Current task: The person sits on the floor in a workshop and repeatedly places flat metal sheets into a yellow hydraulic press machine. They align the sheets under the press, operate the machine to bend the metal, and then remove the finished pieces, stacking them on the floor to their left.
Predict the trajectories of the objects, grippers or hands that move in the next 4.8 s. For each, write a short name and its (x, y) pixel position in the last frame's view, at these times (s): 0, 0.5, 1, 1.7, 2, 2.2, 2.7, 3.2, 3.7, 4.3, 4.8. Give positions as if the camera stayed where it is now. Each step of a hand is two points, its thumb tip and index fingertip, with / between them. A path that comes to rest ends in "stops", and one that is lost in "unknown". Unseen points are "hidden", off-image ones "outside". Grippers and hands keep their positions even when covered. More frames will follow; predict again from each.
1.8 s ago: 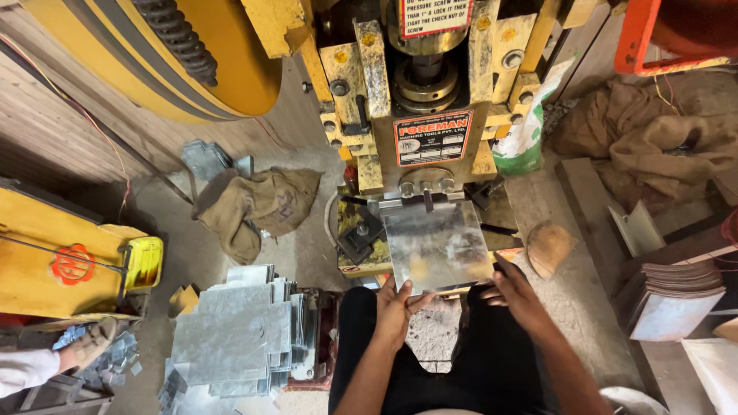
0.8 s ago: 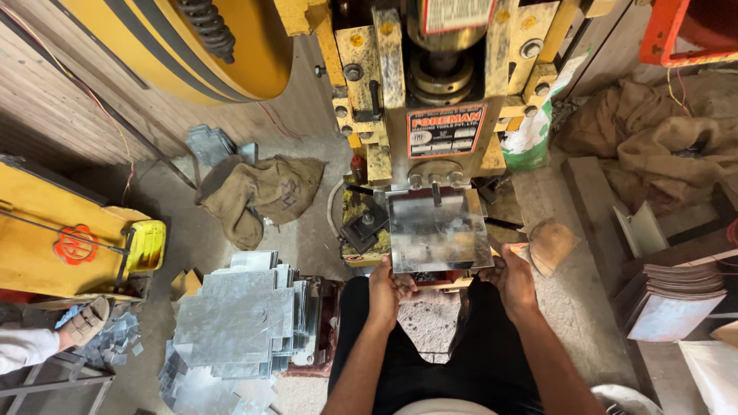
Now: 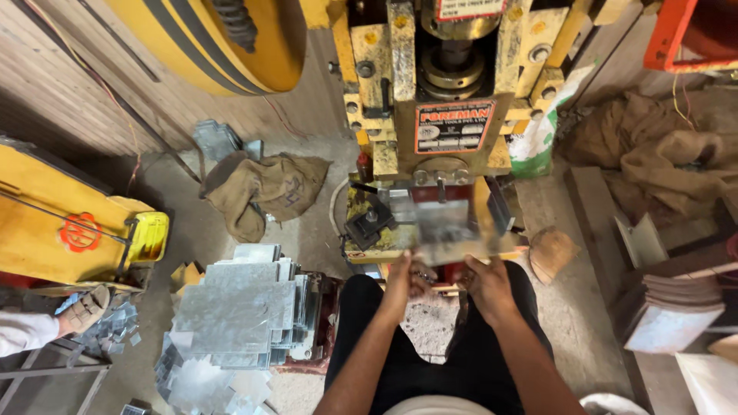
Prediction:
galvanized metal sheet: (453, 225) (438, 229) (438, 225) (437, 218) (461, 256) (450, 223) (442, 209) (439, 209) (442, 213) (402, 269) outside
left hand: (405, 249)/(418, 244) (403, 259)/(402, 247) (410, 270)/(406, 261) (439, 233)/(445, 250) (408, 246)/(419, 252) (389, 235)/(406, 241) (408, 237)/(406, 230) (406, 237)/(385, 221) (407, 237)/(388, 210) (405, 316)/(407, 302) (283, 275)/(258, 265)
right hand: (471, 257)/(474, 248) (454, 263)/(443, 269) (454, 258)/(449, 261) (500, 257)/(474, 264) (522, 236)/(490, 227) (479, 239)/(498, 225) (461, 234)/(484, 203) (460, 236)/(484, 209) (473, 235)/(480, 212) (452, 274)/(461, 259) (330, 363)/(316, 367)

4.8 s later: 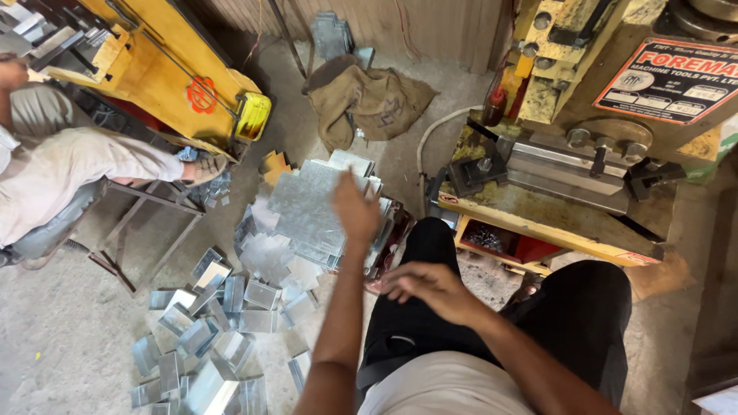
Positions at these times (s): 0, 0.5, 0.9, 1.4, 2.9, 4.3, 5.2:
galvanized metal sheet: (315, 210) (288, 228) (400, 215) (555, 229) (603, 224) (543, 209) (554, 197)
left hand: (372, 189)/(351, 170) (262, 236)/(252, 243) (358, 209)/(339, 194) (494, 216)/(492, 217) (488, 215)/(517, 223) (489, 230)/(491, 225) (465, 201)/(490, 210)
right hand: (403, 282)/(386, 281) (526, 282)/(512, 278) (537, 279)/(527, 266) (582, 260)/(574, 250) (591, 265)/(574, 256) (589, 265)/(583, 248) (633, 254)/(590, 240)

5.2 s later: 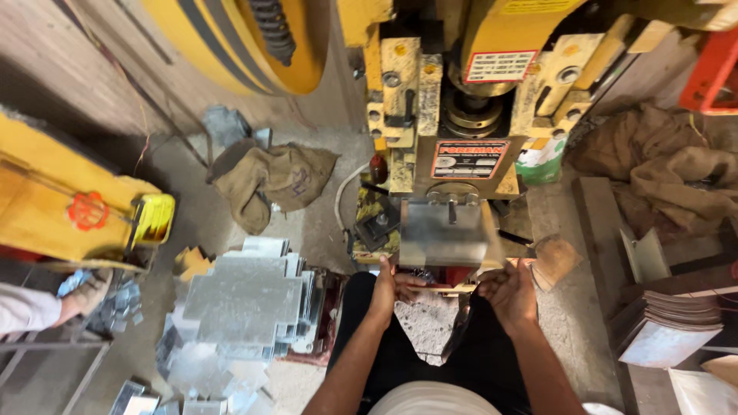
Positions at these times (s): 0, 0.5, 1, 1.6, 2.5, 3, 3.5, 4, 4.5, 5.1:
galvanized metal sheet: (445, 235) (474, 244) (444, 229) (445, 233) (464, 259) (458, 247) (448, 224) (445, 225) (459, 225) (392, 283)
left hand: (380, 257)/(405, 257) (414, 265)/(435, 267) (409, 259)/(410, 248) (428, 297)/(441, 299) (444, 274)/(452, 286) (403, 257)/(424, 253) (415, 251)/(413, 244) (414, 250)/(394, 233) (428, 257)/(405, 221) (411, 321)/(411, 304)
right hand: (522, 260)/(490, 258) (509, 255)/(507, 249) (460, 269)/(455, 266) (461, 267)/(457, 269) (523, 262)/(489, 259) (507, 247)/(506, 239) (473, 253)/(488, 226) (475, 251)/(494, 229) (480, 244)/(493, 222) (431, 278)/(428, 265)

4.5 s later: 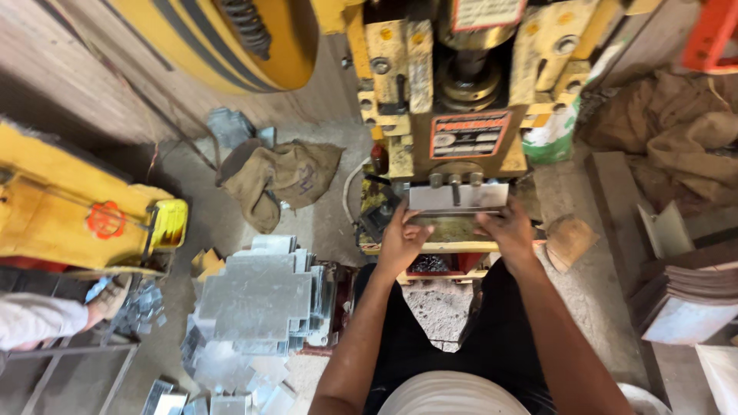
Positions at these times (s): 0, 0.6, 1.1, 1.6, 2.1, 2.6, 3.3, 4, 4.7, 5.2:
galvanized metal sheet: (457, 198) (392, 260) hidden hidden hidden hidden hidden hidden hidden hidden
galvanized metal sheet: (255, 299) (255, 299) (255, 299) (223, 299) (360, 276) (438, 285) (452, 248) (451, 231) (477, 229) (453, 233)
left hand: (427, 232)/(402, 197) (415, 296)/(414, 279) (284, 272)/(254, 264) (195, 326)/(193, 333) (315, 289)/(308, 283) (379, 299)/(380, 295) (399, 270)/(407, 264) (394, 252)/(414, 255) (396, 253)/(429, 243) (415, 256)/(411, 259)
right hand: (479, 216)/(493, 193) (430, 253)/(427, 240) (355, 328)/(345, 337) (473, 290)/(460, 289) (463, 293)/(452, 304) (527, 274)/(479, 301) (496, 279)/(487, 262) (511, 244)/(499, 236) (505, 247)/(508, 233) (511, 264)/(515, 245)

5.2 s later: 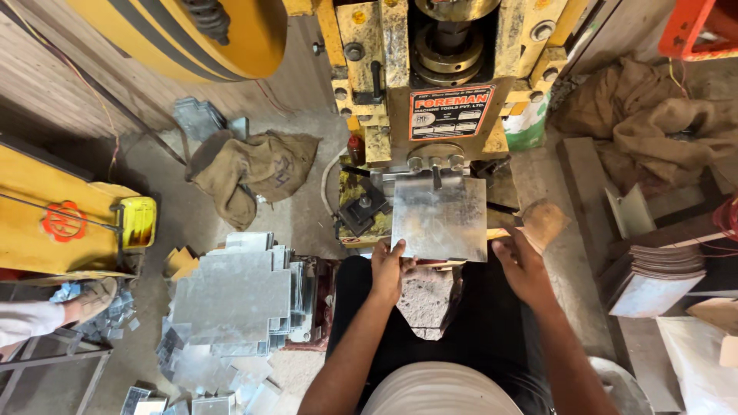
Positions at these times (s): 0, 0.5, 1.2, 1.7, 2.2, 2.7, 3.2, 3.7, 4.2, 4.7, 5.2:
galvanized metal sheet: (439, 219) (436, 213) (433, 205) (439, 212) (429, 202) (435, 185) (456, 234) (435, 198) (431, 189) (435, 188) (430, 214)
left hand: (402, 242)/(398, 245) (392, 243)/(398, 238) (375, 228)/(414, 248) (413, 242)/(406, 225) (396, 233)/(386, 217) (440, 257)/(434, 254) (434, 249)/(440, 259) (409, 231)/(406, 225) (394, 222)/(389, 208) (399, 213)/(381, 208) (401, 253)/(387, 226)
right hand: (496, 248)/(501, 229) (488, 227)/(483, 221) (489, 196)/(473, 198) (456, 251)/(457, 238) (445, 234)/(444, 234) (458, 240)/(453, 245) (510, 237)/(483, 229) (455, 233)/(483, 195) (457, 215)/(475, 187) (455, 213)/(482, 189) (479, 222)/(477, 201)

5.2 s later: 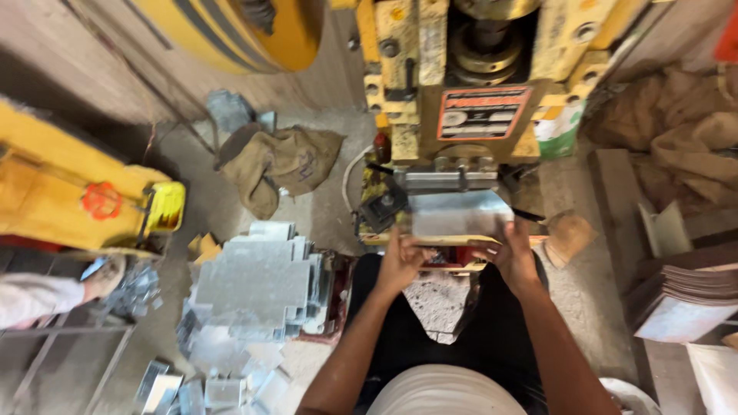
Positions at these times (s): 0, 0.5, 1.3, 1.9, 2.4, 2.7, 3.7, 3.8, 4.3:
galvanized metal sheet: (459, 216) (384, 239) hidden hidden hidden hidden hidden hidden hidden
galvanized metal sheet: (253, 284) (253, 284) (238, 290) (340, 253) (477, 244) (462, 222) (468, 219) (473, 203) (488, 213)
left hand: (425, 252)/(414, 224) (413, 279)/(414, 269) (216, 310)/(197, 326) (294, 254)/(294, 257) (422, 242)/(417, 235) (413, 247)/(413, 247) (390, 230)/(415, 230) (389, 229)/(416, 229) (424, 246)/(454, 238)
right hand: (510, 228)/(509, 207) (426, 244)/(431, 229) (443, 277)/(428, 274) (461, 286)/(447, 277) (498, 273)/(508, 246) (503, 248)/(507, 228) (542, 235)/(520, 222) (552, 227)/(527, 217) (510, 262)/(506, 245)

